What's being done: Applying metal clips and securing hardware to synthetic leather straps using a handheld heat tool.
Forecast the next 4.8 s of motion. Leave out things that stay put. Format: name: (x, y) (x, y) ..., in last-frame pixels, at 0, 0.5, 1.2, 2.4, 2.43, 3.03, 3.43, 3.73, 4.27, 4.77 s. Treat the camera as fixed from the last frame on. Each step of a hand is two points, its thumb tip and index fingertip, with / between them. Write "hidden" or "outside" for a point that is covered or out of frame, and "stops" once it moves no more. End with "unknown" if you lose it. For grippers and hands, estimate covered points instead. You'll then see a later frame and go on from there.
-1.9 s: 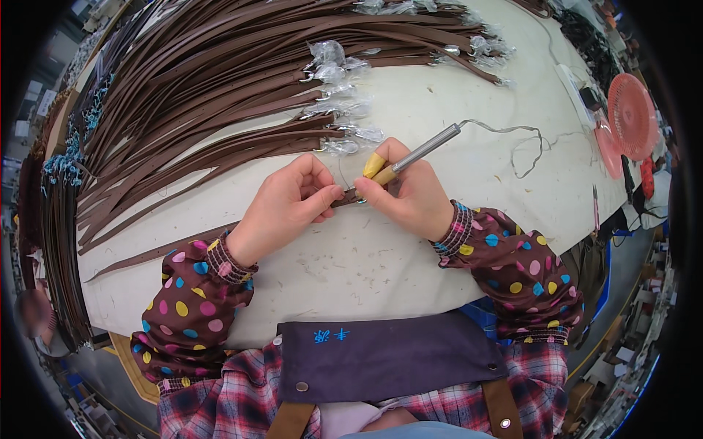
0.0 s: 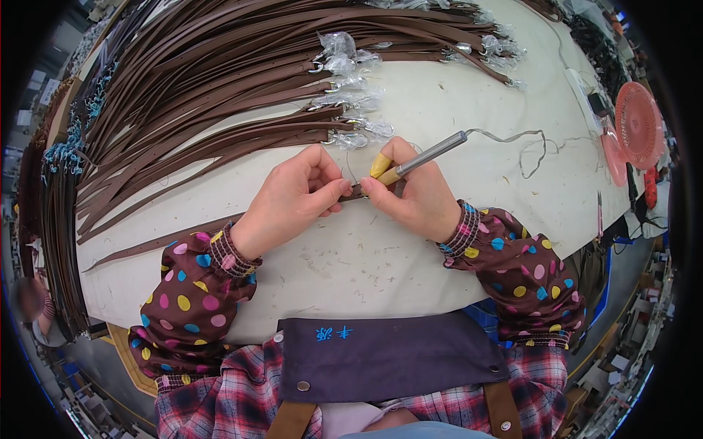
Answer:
handheld heat tool with metal handle: (417, 160) (425, 152) (426, 152) (416, 154) (416, 154) (415, 195) (412, 197) (409, 198) (427, 146) (413, 160)
brown strap with metal clip: (223, 224) (222, 223) (229, 220) (221, 223) (221, 223) (222, 222) (207, 227) (223, 211) (227, 230) (223, 232)
left hand: (346, 182)/(334, 185) (349, 183)/(337, 180) (347, 185)/(336, 179) (346, 176)/(327, 173) (345, 176)/(327, 173) (343, 202)/(329, 186) (324, 194)/(315, 178) (323, 198)/(318, 188) (348, 206)/(339, 191) (338, 190)/(326, 191)
right hand: (364, 185)/(384, 171) (369, 176)/(386, 166) (368, 173)/(386, 166) (363, 176)/(382, 165) (362, 176)/(382, 165) (385, 189)/(381, 175) unknown

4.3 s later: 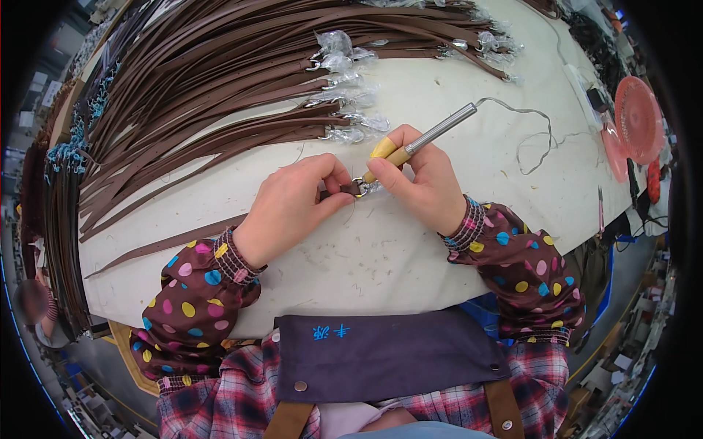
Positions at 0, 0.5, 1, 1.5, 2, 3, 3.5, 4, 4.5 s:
handheld heat tool with metal handle: (423, 139) (410, 154) (409, 154) (408, 155) (410, 152) (421, 151) (396, 205) (399, 142) (401, 117)
brown strap with metal clip: (226, 225) (222, 227) (222, 227) (220, 227) (221, 226) (215, 235) (217, 234) (250, 232) (250, 232)
brown strap with metal clip: hidden hidden hidden hidden hidden hidden hidden (290, 117) (217, 137)
left hand: (346, 201)/(337, 186) (335, 185)/(324, 186) (336, 184)/(325, 185) (336, 184)/(325, 185) (333, 177)/(321, 182) (336, 205)/(328, 184) (340, 204)/(325, 202) (279, 133)/(274, 122) (269, 147)/(269, 140)
right hand: (368, 167)/(373, 160) (357, 181)/(373, 167) unknown

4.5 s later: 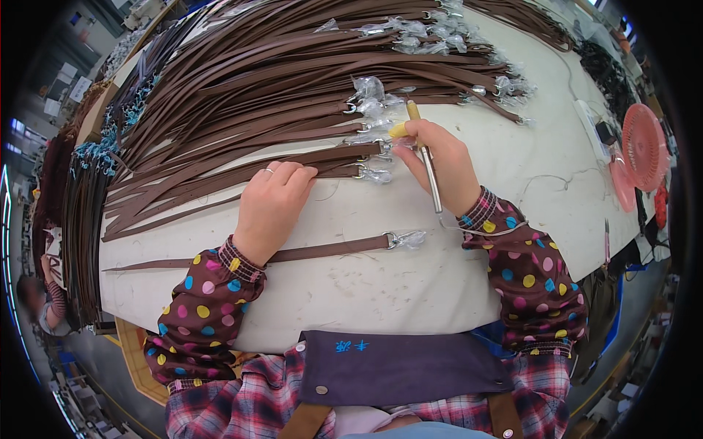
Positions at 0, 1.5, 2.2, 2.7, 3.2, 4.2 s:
handheld heat tool with metal handle: (427, 161) (440, 197) (415, 189) stops
brown strap with metal clip: (261, 166) (250, 243) stops
left hand: (308, 180)/(308, 173) (358, 229)/(349, 223) (351, 217)/(339, 218) (351, 218)/(340, 219) (351, 216)/(339, 217) (349, 212)/(337, 214)
right hand: (400, 148)/(401, 132) (391, 202)/(384, 188) (368, 211)/(384, 202) (367, 212)/(383, 203) (367, 213)/(385, 203) (366, 206)/(384, 198)

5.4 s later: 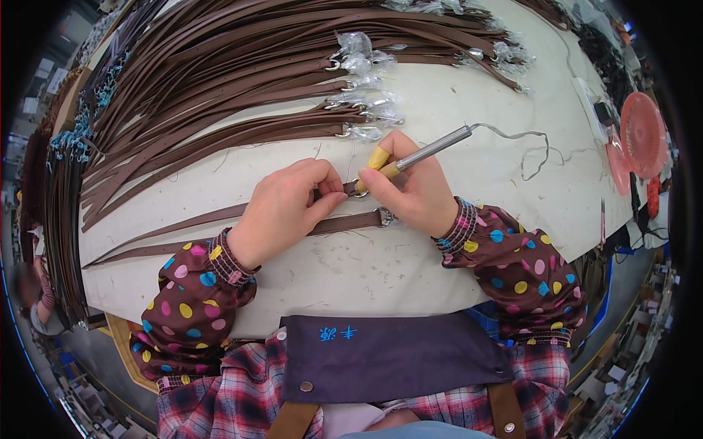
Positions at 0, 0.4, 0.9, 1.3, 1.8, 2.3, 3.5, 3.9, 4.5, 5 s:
handheld heat tool with metal handle: (418, 156) (413, 158) (410, 160) (409, 160) (408, 161) (420, 150) (408, 156) (417, 169) (429, 189) (413, 207)
brown strap with metal clip: (227, 213) (226, 211) (224, 213) (225, 212) (225, 211) (204, 218) (205, 218) (204, 219) (223, 215) (300, 228)
left hand: (338, 198)/(330, 190) (335, 193)/(325, 189) (335, 192)/(325, 188) (335, 191)/(324, 188) (335, 190)/(325, 188) (344, 181)/(335, 175) (335, 168)/(325, 173) (335, 167)/(325, 173) (343, 203)/(332, 181) (342, 196)/(330, 189)

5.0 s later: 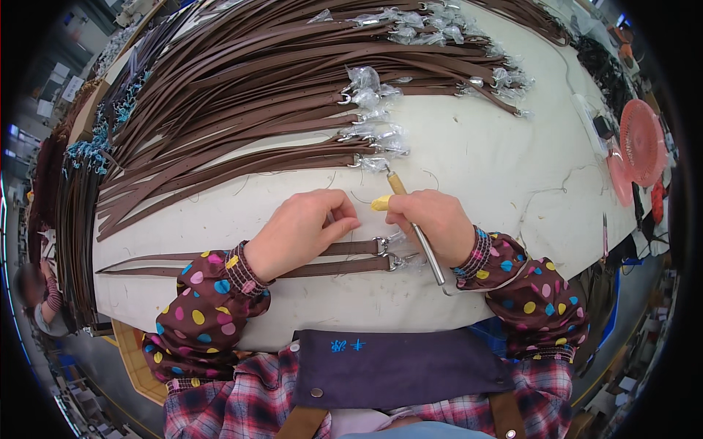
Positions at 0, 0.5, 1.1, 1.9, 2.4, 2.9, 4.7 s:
handheld heat tool with metal handle: (418, 232) (419, 162) (415, 206) (423, 179) (417, 184) (415, 185) hidden
brown strap with metal clip: hidden (239, 166) (244, 233) (240, 233) stops
left hand: (353, 222)/(342, 215) (319, 163)/(314, 156) (354, 222)/(347, 201) (351, 205)/(341, 206) unknown
right hand: (391, 219)/(386, 205) (398, 157)/(396, 137) (392, 202)/(385, 186) (370, 199)/(385, 190) (366, 205)/(383, 195) (366, 206)/(383, 195) unknown

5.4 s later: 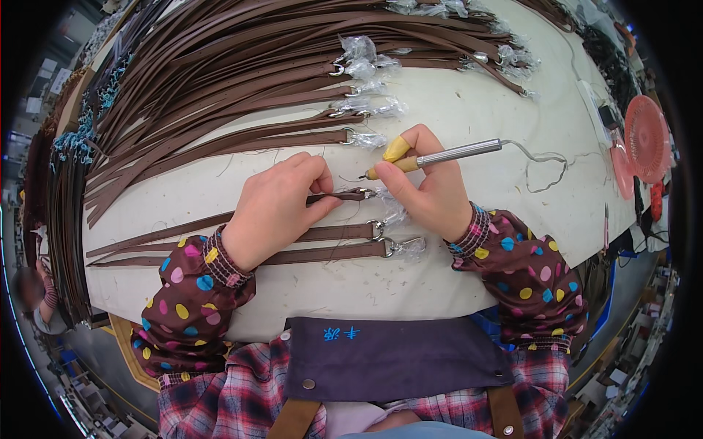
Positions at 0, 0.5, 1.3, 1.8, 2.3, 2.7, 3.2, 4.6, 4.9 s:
handheld heat tool with metal handle: (435, 158) (423, 162) (413, 166) (426, 157) (416, 159) (413, 159) (412, 160) (432, 154) (423, 166)
brown strap with metal clip: (222, 218) (228, 225) (223, 225) (221, 225) (213, 226) (213, 226) (211, 227) (277, 236) (277, 236)
brown strap with metal clip: hidden hidden hidden hidden hidden hidden hidden (210, 127) (213, 210)
left hand: (334, 202)/(320, 187) (339, 207)/(335, 191) (336, 200)/(328, 195) (343, 196)/(333, 189) (338, 182)/(329, 185) unknown
right hand: (375, 169)/(390, 158) (367, 183)/(382, 175) (360, 190)/(377, 177) (368, 176)/(384, 168) (361, 178)/(379, 171) (360, 179)/(379, 171) (359, 180)/(378, 169) (399, 147)/(405, 120) (392, 157)/(397, 127)

